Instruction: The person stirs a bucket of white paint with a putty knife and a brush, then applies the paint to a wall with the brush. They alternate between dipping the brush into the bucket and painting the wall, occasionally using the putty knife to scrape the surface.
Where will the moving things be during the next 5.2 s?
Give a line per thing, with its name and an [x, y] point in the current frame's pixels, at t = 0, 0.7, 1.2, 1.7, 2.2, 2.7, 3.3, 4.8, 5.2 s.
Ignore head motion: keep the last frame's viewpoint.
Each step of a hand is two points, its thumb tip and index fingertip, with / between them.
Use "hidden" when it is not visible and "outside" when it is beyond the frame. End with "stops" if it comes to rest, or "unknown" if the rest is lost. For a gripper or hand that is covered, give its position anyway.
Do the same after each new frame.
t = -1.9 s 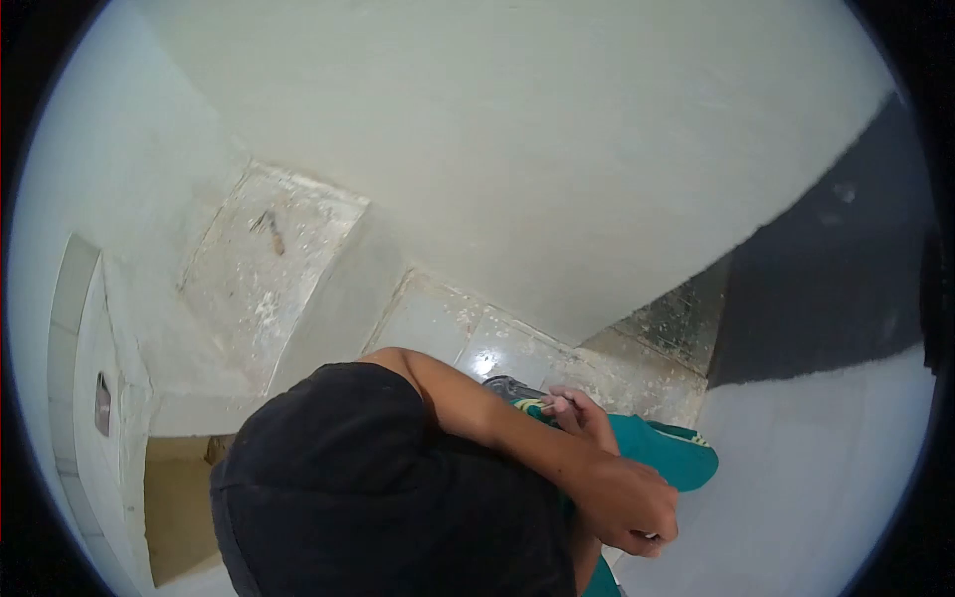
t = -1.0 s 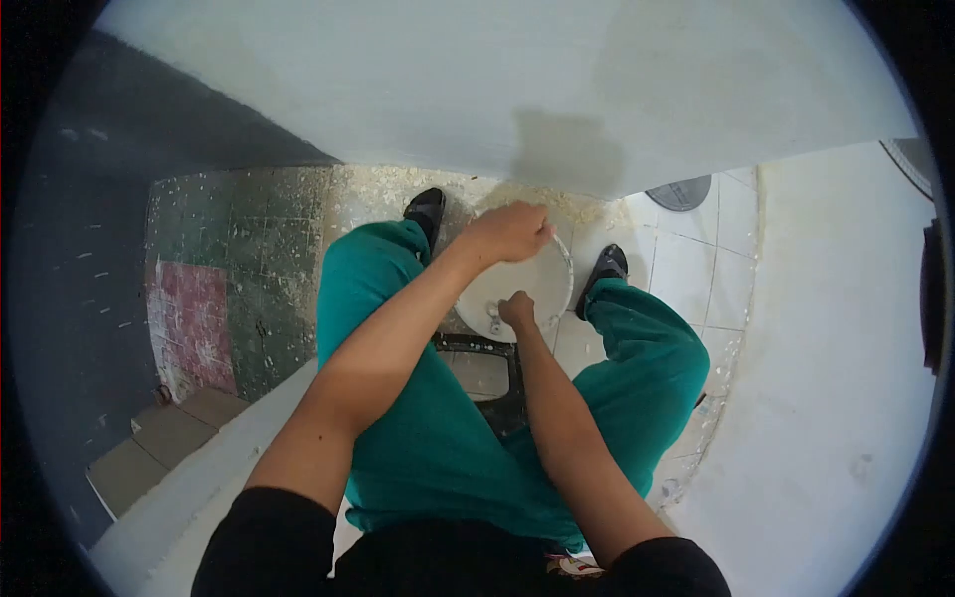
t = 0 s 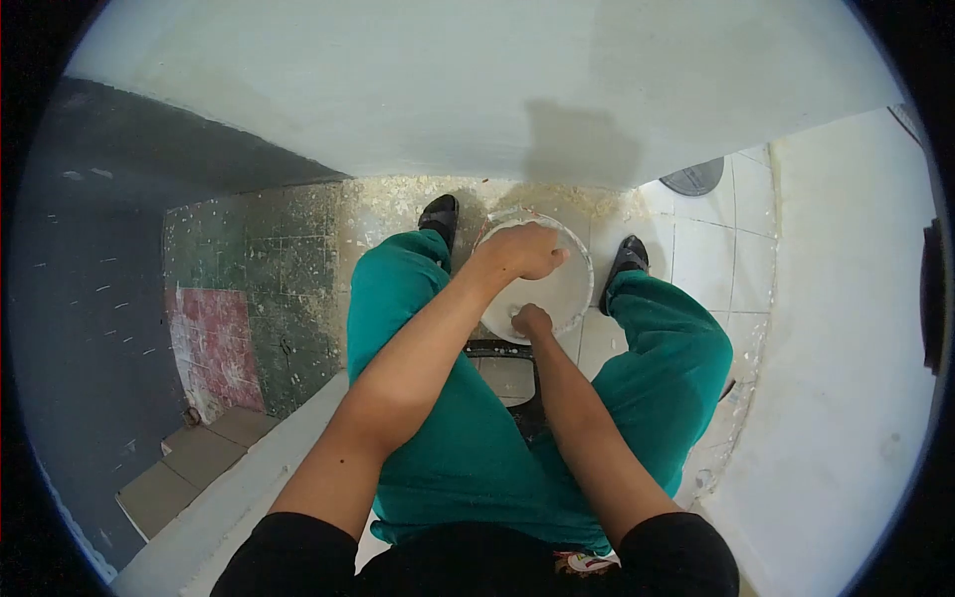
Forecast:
paint brush with blue handle: [516, 312] [525, 300] [533, 285] [536, 283] [530, 284] [537, 277] [525, 263] [784, 104] [788, 153]
left hand: [565, 256]/[543, 253] [562, 244]/[536, 244] [548, 235]/[525, 235] [541, 232]/[521, 230] [539, 248]/[517, 246] [541, 251]/[521, 248] [528, 291]/[493, 299] [775, 231]/[745, 190] [769, 269]/[742, 234]
right hand: [517, 321]/[521, 319] [527, 309]/[529, 306] [531, 303]/[535, 297] [530, 306]/[534, 304] [528, 298]/[529, 300] [531, 297]/[534, 297] [526, 297]/[517, 305] [769, 186]/[729, 194] [765, 227]/[732, 233]

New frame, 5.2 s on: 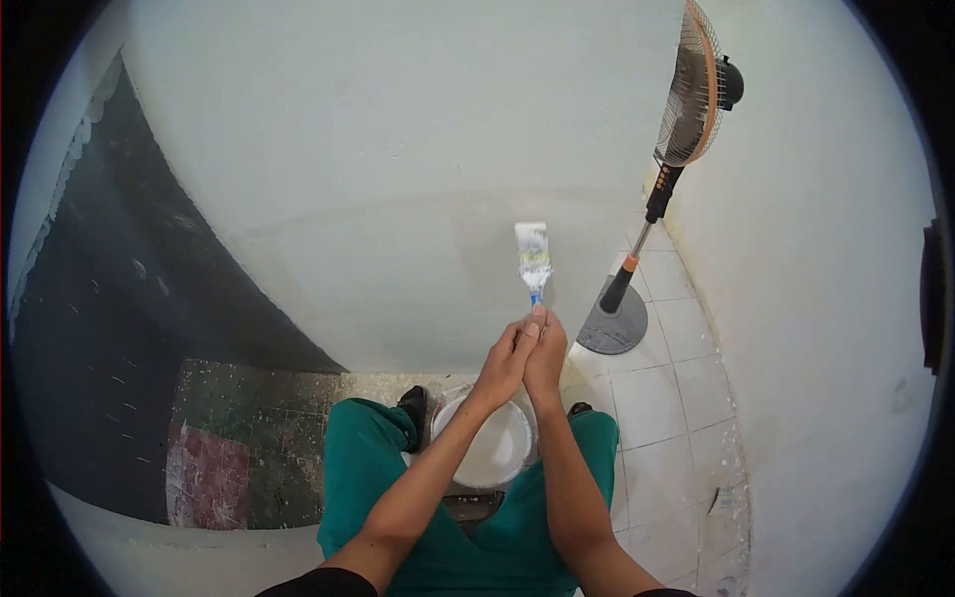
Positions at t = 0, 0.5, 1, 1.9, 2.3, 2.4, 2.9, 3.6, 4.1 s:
paint brush with blue handle: [534, 270] [545, 285] [559, 288] [610, 249] [594, 298] [615, 287] [587, 321] [557, 315] [498, 251]
left hand: [531, 327]/[535, 325] [544, 327]/[546, 331] [559, 324]/[556, 339] [608, 302]/[605, 311] [593, 327]/[589, 340] [609, 330]/[604, 339] [592, 338]/[585, 366] [561, 342]/[556, 364] [500, 308]/[513, 316]
right hand: [536, 313]/[528, 327] [548, 315]/[542, 329] [561, 315]/[552, 331] [605, 288]/[595, 301] [596, 320]/[588, 334] [610, 319]/[601, 333] [589, 338]/[583, 352] [556, 337]/[550, 352] [504, 292]/[497, 307]

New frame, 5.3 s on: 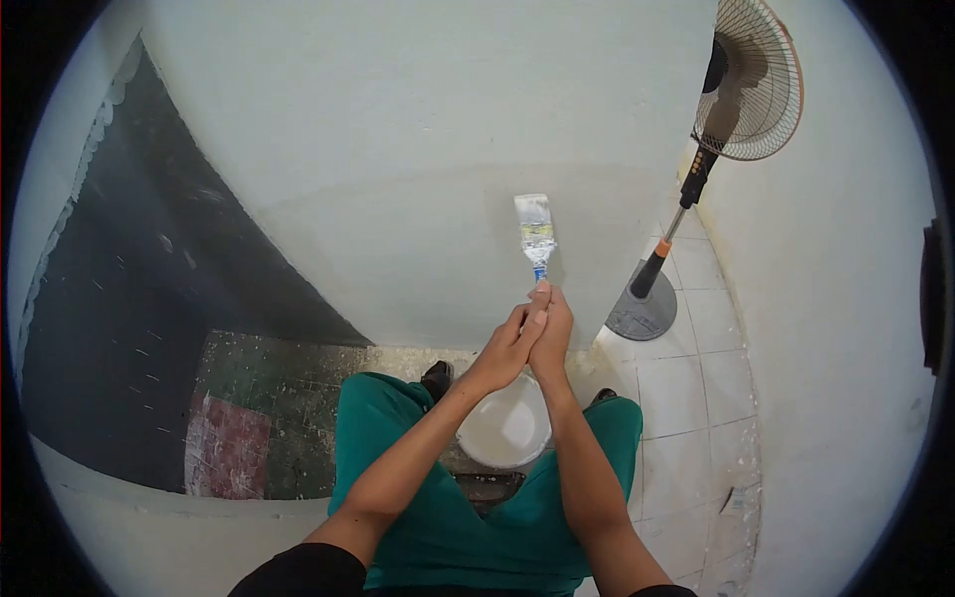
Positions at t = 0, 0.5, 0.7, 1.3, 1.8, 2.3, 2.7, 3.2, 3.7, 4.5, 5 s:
paint brush with blue handle: [537, 246] [494, 305] [487, 282] [476, 294] [456, 224] [481, 289] [451, 225] [460, 245] [445, 236] [434, 248] [459, 302]
left hand: [540, 311]/[542, 312] [484, 337]/[492, 359] [480, 323]/[493, 336] [474, 318]/[491, 332] [451, 289]/[472, 276] [477, 316]/[490, 330] [446, 278]/[467, 278] [454, 284]/[472, 286] [435, 292]/[458, 283] [426, 304]/[445, 296] [455, 319]/[471, 338]
right hand: [542, 287]/[531, 299] [494, 323]/[487, 341] [491, 303]/[487, 319] [481, 319]/[477, 334] [461, 263]/[455, 288] [487, 313]/[483, 331] [463, 257]/[455, 281] [466, 277]/[463, 294] [457, 270]/[452, 295] [442, 278]/[436, 298] [465, 322]/[459, 342]

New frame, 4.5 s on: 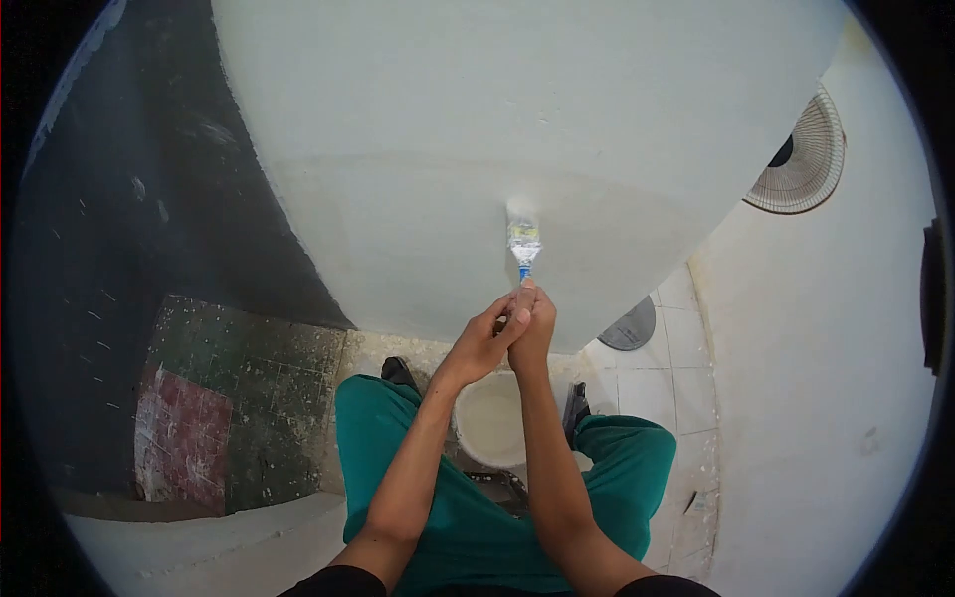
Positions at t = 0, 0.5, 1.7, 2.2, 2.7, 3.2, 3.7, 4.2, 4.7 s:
paint brush with blue handle: [524, 249] [507, 303] [528, 289] [506, 425] [503, 434] [499, 432] [496, 429] [501, 425] [493, 437]
left hand: [525, 312]/[523, 301] [511, 323]/[516, 342] [509, 328]/[526, 337] [498, 435]/[492, 439] [487, 429]/[488, 432] [491, 428]/[491, 433] [492, 425]/[490, 431] [493, 428]/[490, 435] [489, 438]/[483, 444]
right hand: [528, 282]/[512, 302] [509, 324]/[499, 345] [527, 325]/[511, 340] [511, 429]/[513, 438] [498, 444]/[497, 449] [498, 440]/[501, 442] [496, 437]/[499, 442] [506, 441]/[509, 439] [505, 443]/[506, 443]

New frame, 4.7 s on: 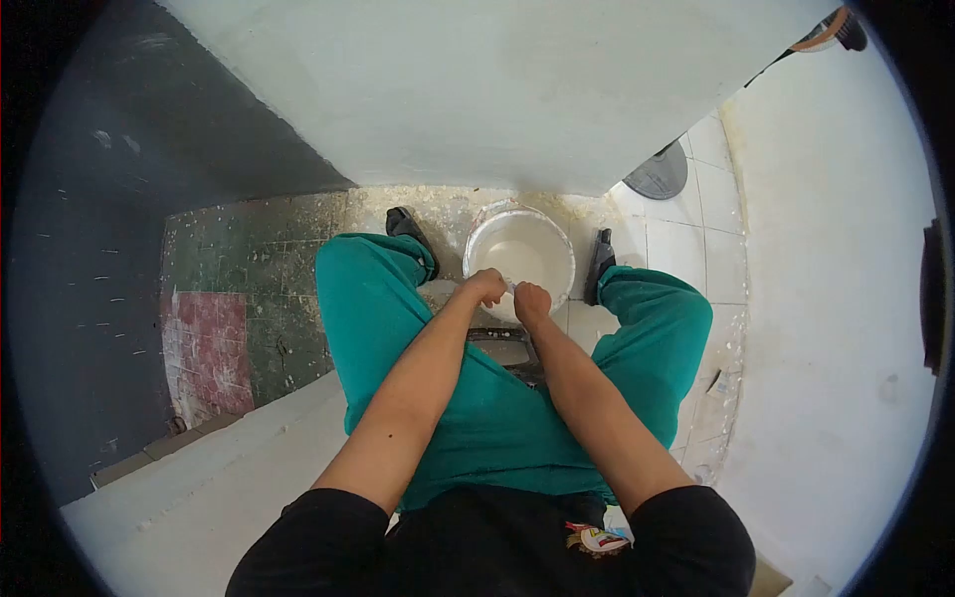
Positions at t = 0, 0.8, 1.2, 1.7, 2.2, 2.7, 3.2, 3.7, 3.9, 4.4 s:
paint brush with blue handle: [509, 288] [513, 227] [513, 70] [513, 92] [497, 91] [520, 7] [507, 98] [549, 28] [558, 67] [591, 52]
left hand: [503, 289]/[498, 296] [525, 261]/[496, 285] [510, 129]/[525, 128] [507, 139]/[526, 151] [502, 132]/[519, 153] [502, 83]/[522, 67] [519, 141]/[517, 153] [538, 102]/[544, 90] [556, 125]/[562, 119] [584, 117]/[584, 114]
right hand: [522, 294]/[523, 295] [508, 260]/[505, 262] [512, 122]/[498, 136] [512, 130]/[498, 150] [500, 128]/[493, 150] [530, 61]/[510, 92] [514, 126]/[501, 148] [550, 75]/[532, 99] [564, 108]/[545, 129] [593, 92]/[578, 114]

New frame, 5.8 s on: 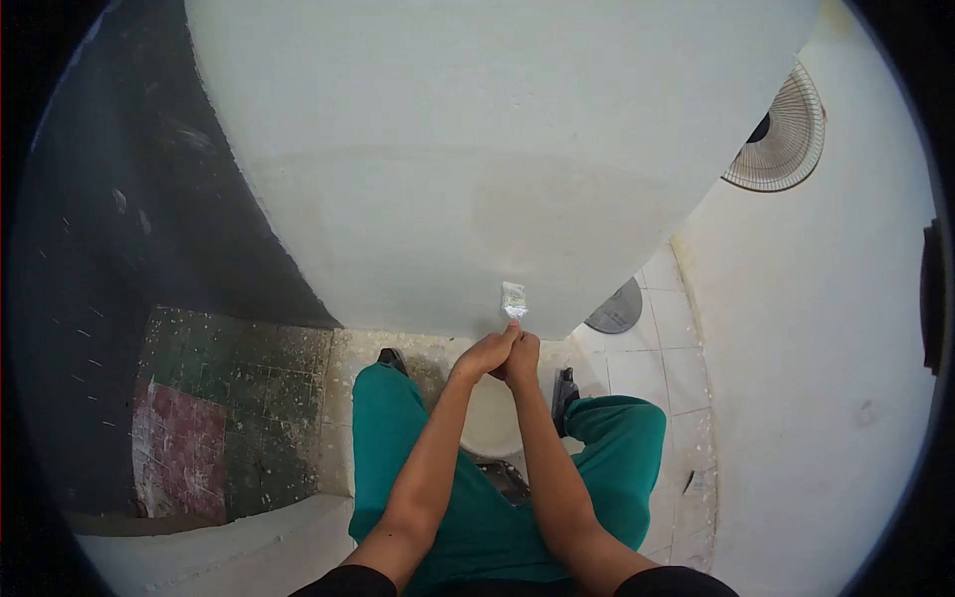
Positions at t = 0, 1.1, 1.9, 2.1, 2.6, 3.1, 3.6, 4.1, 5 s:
paint brush with blue handle: [515, 306] [529, 299] [541, 282] [531, 302] [514, 294] [524, 268] [502, 297] [501, 270] [484, 285]
left hand: [515, 322]/[517, 343] [534, 327]/[536, 347] [540, 321]/[537, 323] [533, 334]/[530, 346] [505, 324]/[512, 333] [515, 314]/[517, 315] [506, 324]/[508, 339] [508, 317]/[505, 305] [487, 316]/[493, 322]
right hand: [513, 325]/[502, 341] [536, 326]/[522, 339] [549, 308]/[531, 314] [537, 328]/[522, 337] [515, 317]/[503, 329] [531, 302]/[516, 307] [509, 320]/[498, 331] [513, 295]/[497, 299] [492, 309]/[480, 320]

